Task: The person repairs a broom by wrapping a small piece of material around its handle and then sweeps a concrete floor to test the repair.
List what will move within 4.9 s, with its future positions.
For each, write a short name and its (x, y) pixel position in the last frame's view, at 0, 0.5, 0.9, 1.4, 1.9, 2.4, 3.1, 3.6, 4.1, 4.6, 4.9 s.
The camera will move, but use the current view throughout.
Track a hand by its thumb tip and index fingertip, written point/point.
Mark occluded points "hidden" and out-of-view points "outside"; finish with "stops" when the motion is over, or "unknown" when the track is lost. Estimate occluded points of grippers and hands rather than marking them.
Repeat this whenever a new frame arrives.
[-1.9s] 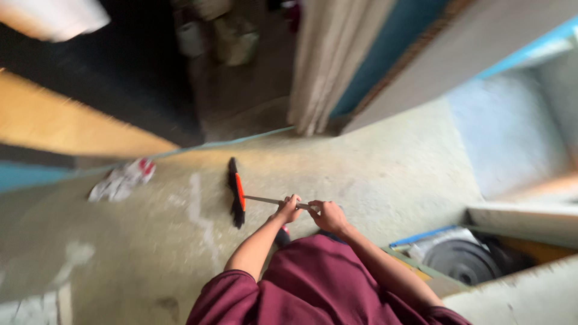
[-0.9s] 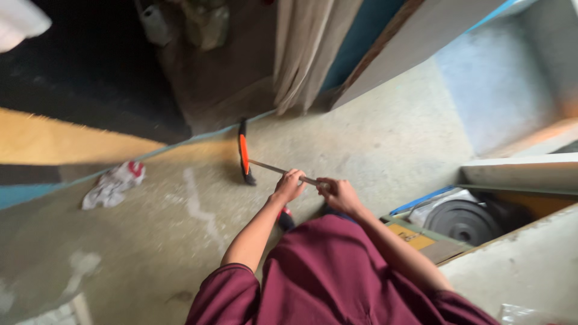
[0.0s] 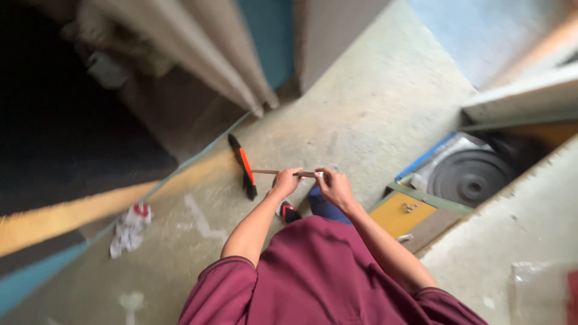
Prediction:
broom with orange head and black bristles: (248, 171) (399, 134) (440, 156) (312, 251) (209, 308) outside (249, 293) outside (217, 295) (237, 307) (180, 312)
left hand: (303, 177)/(301, 168) (395, 174)/(398, 167) (432, 196)/(423, 183) (388, 219)/(366, 211) (282, 290)/(285, 284) (214, 282)/(223, 278) (279, 297)/(276, 281) (243, 268)/(249, 265) (244, 264)/(248, 262) (257, 289)/(257, 281) (238, 273)/(242, 269)
right hand: (316, 175)/(316, 171) (413, 179)/(418, 175) (427, 205)/(455, 201) (345, 210)/(350, 216) (251, 262)/(253, 262) (207, 282)/(209, 286) (274, 253)/(275, 256) (222, 265)/(222, 271) (243, 260)/(243, 260) (256, 259)/(258, 260) (225, 267)/(227, 266)

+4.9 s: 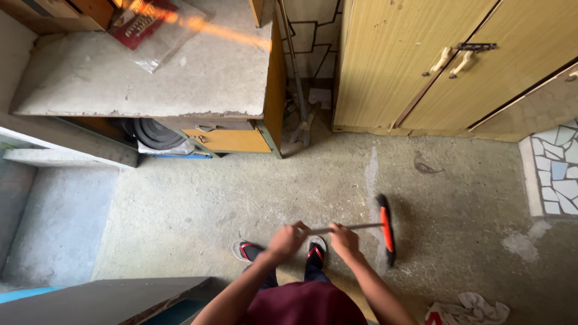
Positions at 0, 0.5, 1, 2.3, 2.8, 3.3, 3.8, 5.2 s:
broom with orange head and black bristles: (386, 225) (334, 207) (375, 230) (345, 204) (371, 224) (301, 211) (347, 199) (349, 215)
left hand: (306, 232)/(304, 229) (302, 214)/(296, 213) (301, 215)/(297, 206) (275, 253)/(273, 256) (310, 249)/(307, 248) (263, 240)/(263, 243) (278, 242)/(272, 245) (288, 234)/(286, 238)
right hand: (332, 230)/(331, 229) (303, 212)/(304, 209) (316, 217)/(321, 220) (299, 236)/(296, 233) (327, 238)/(328, 236) (277, 230)/(278, 225) (300, 229)/(300, 224) (304, 230)/(306, 226)

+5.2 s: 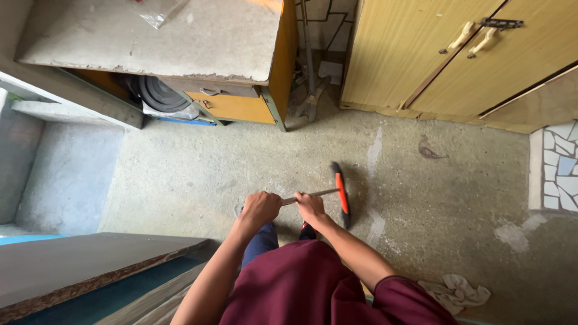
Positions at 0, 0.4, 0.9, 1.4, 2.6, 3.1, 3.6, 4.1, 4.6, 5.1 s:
broom with orange head and black bristles: (341, 190) (402, 202) (347, 206) (349, 203) (303, 172) (367, 192) (331, 187) (344, 182) (386, 198) (341, 184)
left hand: (277, 202)/(275, 206) (310, 209)/(310, 200) (288, 206)/(285, 206) (268, 195)/(262, 200) (262, 178)/(257, 188) (293, 197)/(289, 199) (274, 198)/(273, 200) (277, 191)/(272, 199) (299, 204)/(296, 203) (282, 189)/(277, 197)
right hand: (296, 202)/(298, 199) (337, 206)/(335, 205) (311, 207)/(311, 206) (292, 203)/(295, 201) (277, 184)/(275, 182) (317, 197)/(316, 195) (294, 196)/(295, 193) (295, 196)/(295, 191) (321, 203)/(324, 199) (297, 193)/(298, 191)

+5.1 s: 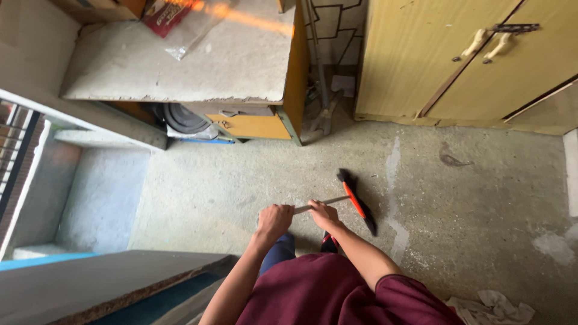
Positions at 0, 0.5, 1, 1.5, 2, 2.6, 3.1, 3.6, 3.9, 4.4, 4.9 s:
broom with orange head and black bristles: (352, 197) (414, 212) (380, 201) (367, 193) (465, 228) (337, 197) (375, 208) (399, 231) (352, 221) (376, 216) (414, 189)
left hand: (292, 207)/(288, 215) (313, 214)/(311, 214) (321, 214)/(314, 219) (285, 190)/(281, 198) (334, 212)/(330, 216) (292, 207)/(285, 213) (289, 207)/(287, 209) (319, 225)/(316, 226) (293, 213)/(288, 217) (295, 202)/(293, 206) (329, 221)/(330, 218)
right hand: (308, 209)/(309, 206) (340, 217)/(341, 214) (338, 209)/(335, 207) (312, 199)/(312, 195) (369, 221)/(372, 217) (307, 206)/(307, 205) (320, 214)/(321, 211) (345, 231)/(349, 227) (314, 222)/(315, 217) (326, 214)/(328, 208) (355, 212)/(361, 196)

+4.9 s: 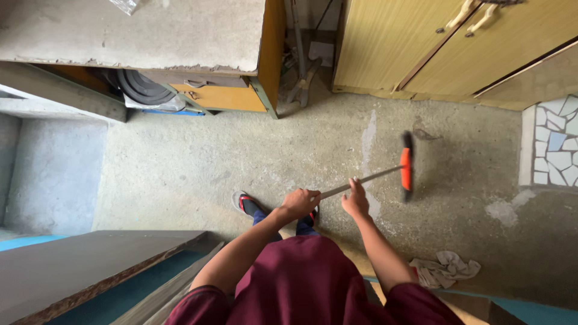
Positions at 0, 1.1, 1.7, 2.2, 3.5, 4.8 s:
broom with orange head and black bristles: (406, 167) (359, 159) (295, 169) (297, 169) (213, 150) (347, 142)
left hand: (319, 197)/(320, 194) (296, 203)/(289, 206) (257, 186)/(254, 192) (231, 182)/(227, 182) (143, 158)/(149, 171) (306, 160)/(303, 166)
right hand: (343, 189)/(351, 173) (309, 193)/(311, 179) (275, 184)/(276, 180) (267, 184)/(268, 179) (199, 170)/(198, 163) (318, 163)/(316, 160)

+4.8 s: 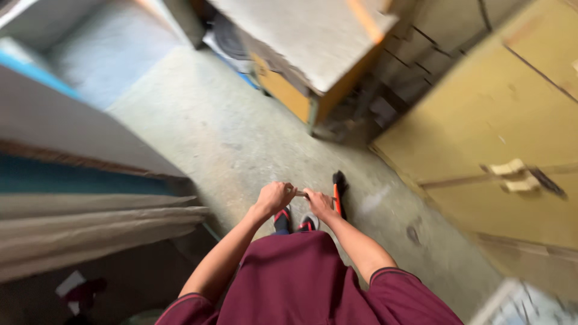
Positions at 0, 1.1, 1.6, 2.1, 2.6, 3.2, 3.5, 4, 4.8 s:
broom with orange head and black bristles: (337, 198) (372, 213) (324, 191) (347, 195) (348, 192) (312, 186) (313, 187) (302, 185) (357, 200)
left hand: (295, 190)/(290, 192) (310, 201)/(309, 196) (285, 187)/(281, 188) (289, 192)/(288, 187) (309, 189)/(308, 183) (257, 181)/(255, 182) (262, 178)/(260, 178) (269, 193)/(261, 194) (308, 191)/(301, 192)
right hand: (305, 196)/(305, 193) (326, 205)/(327, 201) (296, 192)/(295, 186) (309, 192)/(308, 190) (319, 189)/(319, 183) (313, 239)/(300, 236) (309, 236)/(299, 235) (286, 188)/(289, 168) (316, 195)/(318, 192)

